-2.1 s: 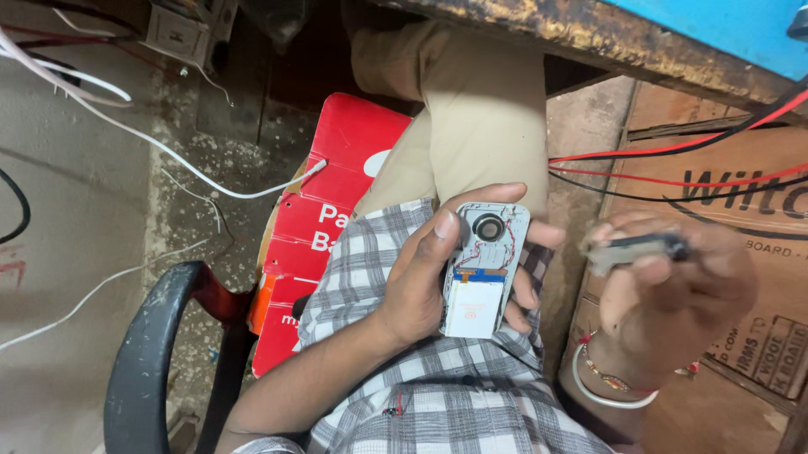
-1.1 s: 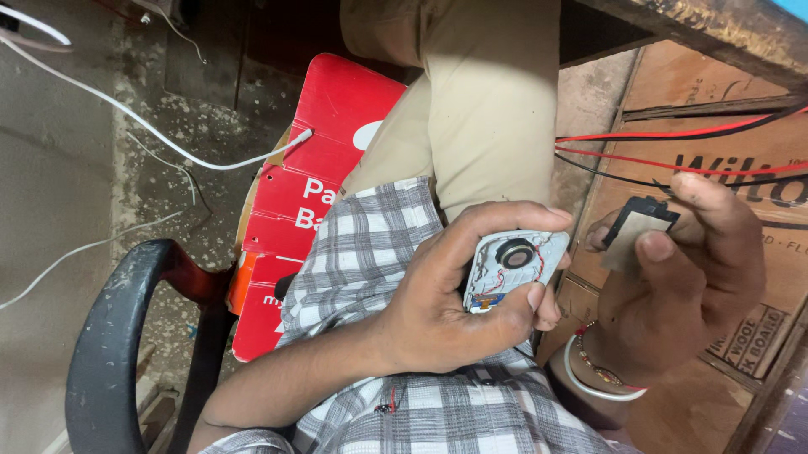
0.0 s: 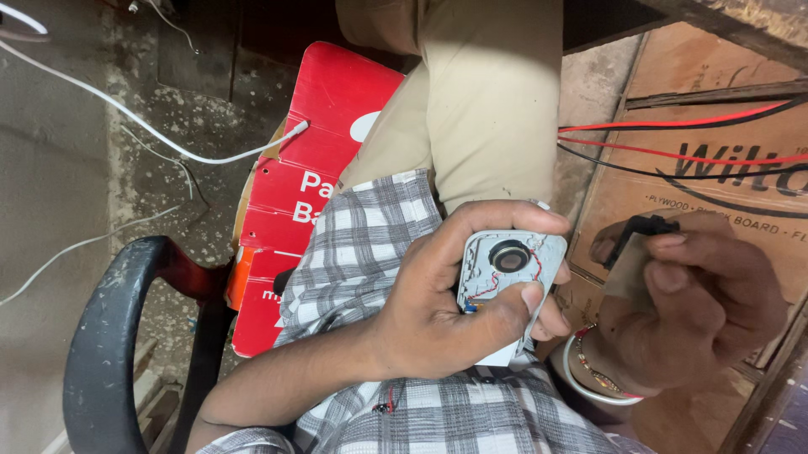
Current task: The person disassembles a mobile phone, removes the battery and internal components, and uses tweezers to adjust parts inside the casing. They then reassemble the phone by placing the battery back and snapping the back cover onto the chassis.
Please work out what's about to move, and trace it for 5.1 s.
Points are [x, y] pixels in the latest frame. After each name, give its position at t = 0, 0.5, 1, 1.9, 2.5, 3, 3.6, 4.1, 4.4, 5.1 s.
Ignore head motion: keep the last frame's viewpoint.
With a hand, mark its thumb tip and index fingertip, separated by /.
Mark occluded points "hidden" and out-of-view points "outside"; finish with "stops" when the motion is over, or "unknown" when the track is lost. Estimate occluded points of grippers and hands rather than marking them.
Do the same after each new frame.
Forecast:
opened white mobile phone: [506, 294] [506, 296] [509, 295] [501, 291] [502, 288] [508, 294] [493, 289] [533, 274] [540, 291] [506, 284]
black phone inner cover with grey sheet: [638, 250] [636, 250] [638, 251] [630, 250] [605, 238] [595, 241] [564, 231] [566, 239] [567, 244] [569, 255]
left hand: [529, 291]/[540, 229] [529, 299]/[539, 226] [520, 300]/[541, 223] [511, 301]/[537, 209] [489, 313]/[530, 201] [505, 316]/[537, 209] [482, 289]/[514, 197] [509, 303]/[513, 278] [516, 314]/[518, 307] [527, 307]/[533, 267]
right hand: [674, 273]/[672, 254] [673, 272]/[683, 255] [675, 271]/[669, 256] [701, 302]/[666, 255] [641, 280]/[621, 259] [602, 293]/[592, 258] [544, 297]/[554, 262] [569, 292]/[558, 261] [590, 311]/[560, 279] [556, 308]/[536, 288]

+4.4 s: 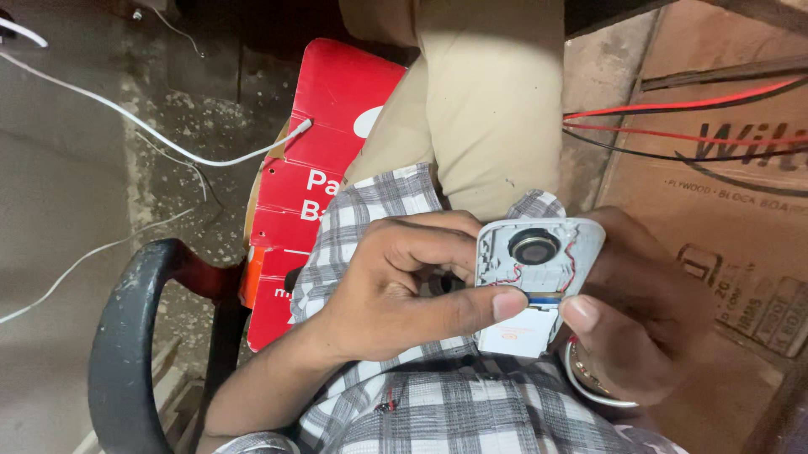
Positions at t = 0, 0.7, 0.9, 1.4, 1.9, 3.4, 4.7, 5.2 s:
opened white mobile phone: [530, 285] [496, 279] [492, 282] [487, 279] [486, 277] [491, 278] [499, 278] [499, 286]
black phone inner cover with grey sheet: [559, 236] [562, 247] [561, 250] [559, 246] [558, 245] [557, 249] [565, 246] [568, 250]
left hand: [503, 310]/[506, 303] [514, 302]/[520, 261] [515, 303]/[515, 275] [515, 293]/[523, 260] [520, 268]/[446, 203] [515, 293]/[524, 220] [522, 294]/[523, 220] [511, 295]/[518, 205]
right hand: [583, 304]/[553, 272] [549, 302]/[529, 282] [545, 303]/[530, 271] [540, 298]/[530, 274] [544, 292]/[526, 271] [545, 293]/[528, 283] [548, 291]/[536, 276] [550, 298]/[537, 286]

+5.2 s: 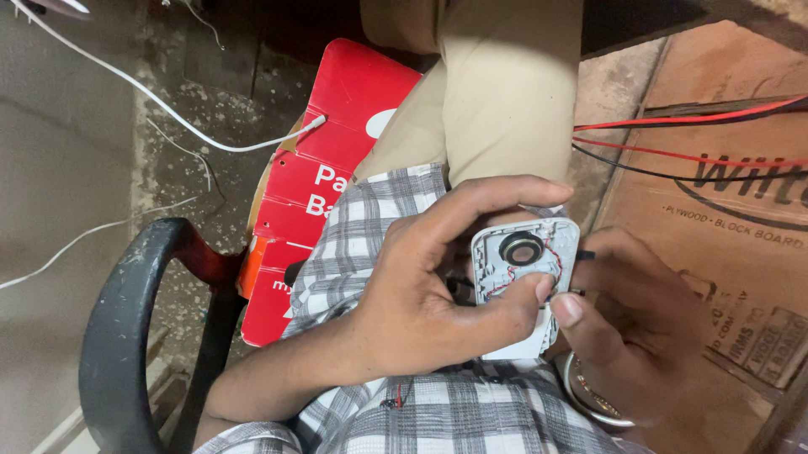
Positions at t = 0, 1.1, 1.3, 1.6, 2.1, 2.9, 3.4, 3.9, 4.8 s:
opened white mobile phone: [520, 282] [507, 284] [505, 283] [501, 284] [506, 285] [511, 290] [512, 299] stops
black phone inner cover with grey sheet: [586, 255] [578, 252] [577, 252] [572, 255] [576, 255] [573, 235] stops
left hand: [538, 288]/[551, 201] [525, 267]/[543, 211] [525, 266]/[545, 204] [521, 262]/[541, 207] [530, 265]/[551, 209] [541, 276]/[560, 236] [539, 286]/[575, 247] stops
right hand: [565, 301]/[552, 288] [553, 298]/[536, 282] [552, 295]/[535, 276] [547, 299]/[532, 282] [554, 301]/[542, 293] [551, 284]/[552, 265] [554, 278]/[561, 263] [561, 283]/[563, 258] [561, 269]/[562, 261]

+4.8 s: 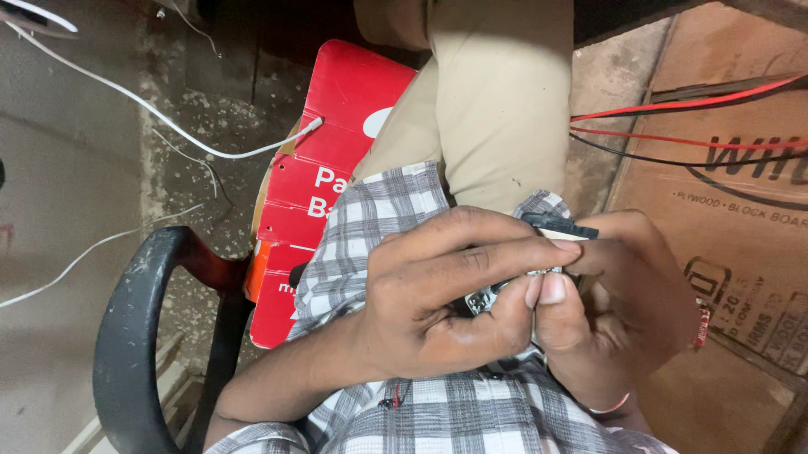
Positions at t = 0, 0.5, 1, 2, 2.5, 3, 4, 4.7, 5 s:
opened white mobile phone: [505, 296] [515, 289] [513, 281] [615, 259] [601, 249] [590, 239] [578, 240] [584, 238] [601, 244]
black phone inner cover with grey sheet: [561, 230] [564, 215] [585, 199] [752, 129] [764, 124] [742, 135] [725, 147] [723, 111] [785, 120]
left hand: [526, 278]/[560, 240] [523, 263]/[547, 213] [515, 250]/[525, 188] [666, 213]/[716, 96] [662, 232]/[707, 118] [649, 217]/[675, 131] [638, 219]/[633, 128] [648, 196]/[651, 141] [670, 204]/[666, 106]
right hand: [551, 263]/[552, 254] [560, 254]/[554, 240] [538, 238]/[558, 204] [694, 177]/[727, 141] [694, 183]/[723, 152] [666, 192]/[713, 153] [654, 208]/[705, 159] [673, 185]/[686, 134] [691, 196]/[752, 139]

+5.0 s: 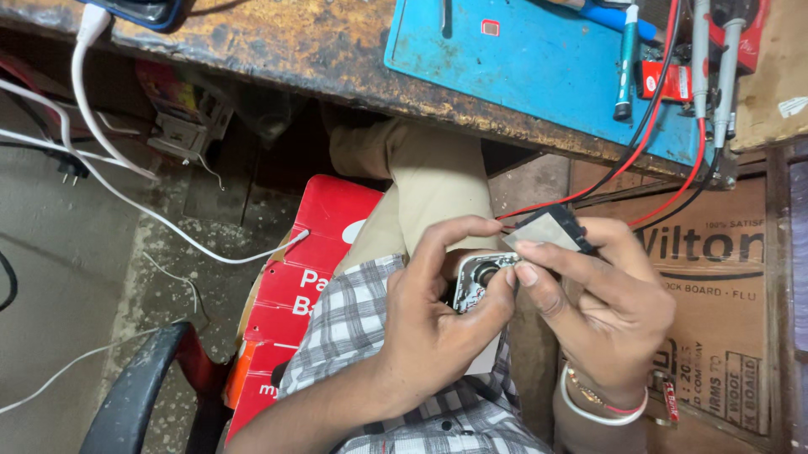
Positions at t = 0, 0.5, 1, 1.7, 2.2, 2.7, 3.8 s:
opened white mobile phone: [480, 305] [478, 308] [476, 311] [477, 312] [477, 321] [474, 328] [412, 290]
black phone inner cover with grey sheet: [547, 232] [539, 253] [549, 243] [536, 235] [532, 236] [528, 245] hidden
left hand: [508, 278]/[492, 228] [503, 290]/[485, 230] [502, 288]/[502, 259] [500, 287]/[504, 259] [496, 288]/[504, 263] [496, 298]/[504, 276] [408, 233]/[419, 216]
right hand: [522, 273]/[535, 242] [528, 290]/[525, 260] [527, 287]/[539, 260] [525, 288]/[530, 254] [522, 287]/[526, 260] [523, 295]/[523, 263] [465, 11]/[499, 8]

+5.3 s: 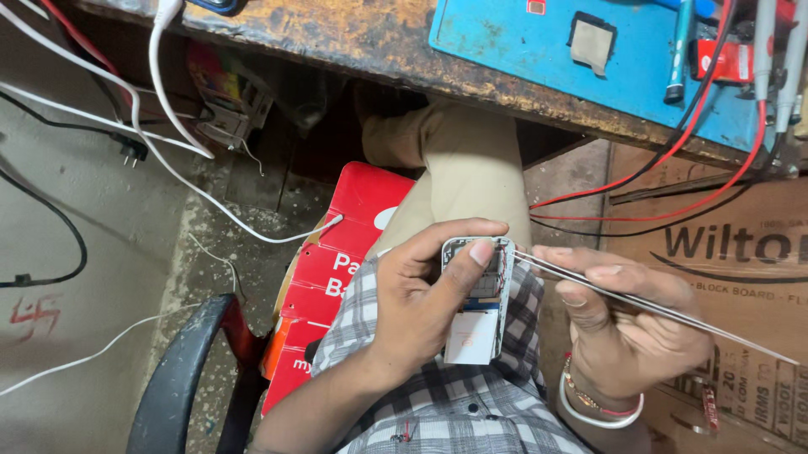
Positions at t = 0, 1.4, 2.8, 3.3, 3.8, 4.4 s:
long metal tweezers: [654, 306] [657, 282] [664, 316] [625, 371] [613, 366] [602, 365]
left hand: [482, 250]/[497, 229] [500, 277]/[517, 259] [503, 277]/[511, 251] [495, 267]/[503, 240] stops
right hand: [574, 281]/[611, 267] [587, 284]/[613, 261] [600, 296]/[634, 291] [548, 315]/[594, 306] [550, 311]/[594, 317] [543, 315]/[589, 315]

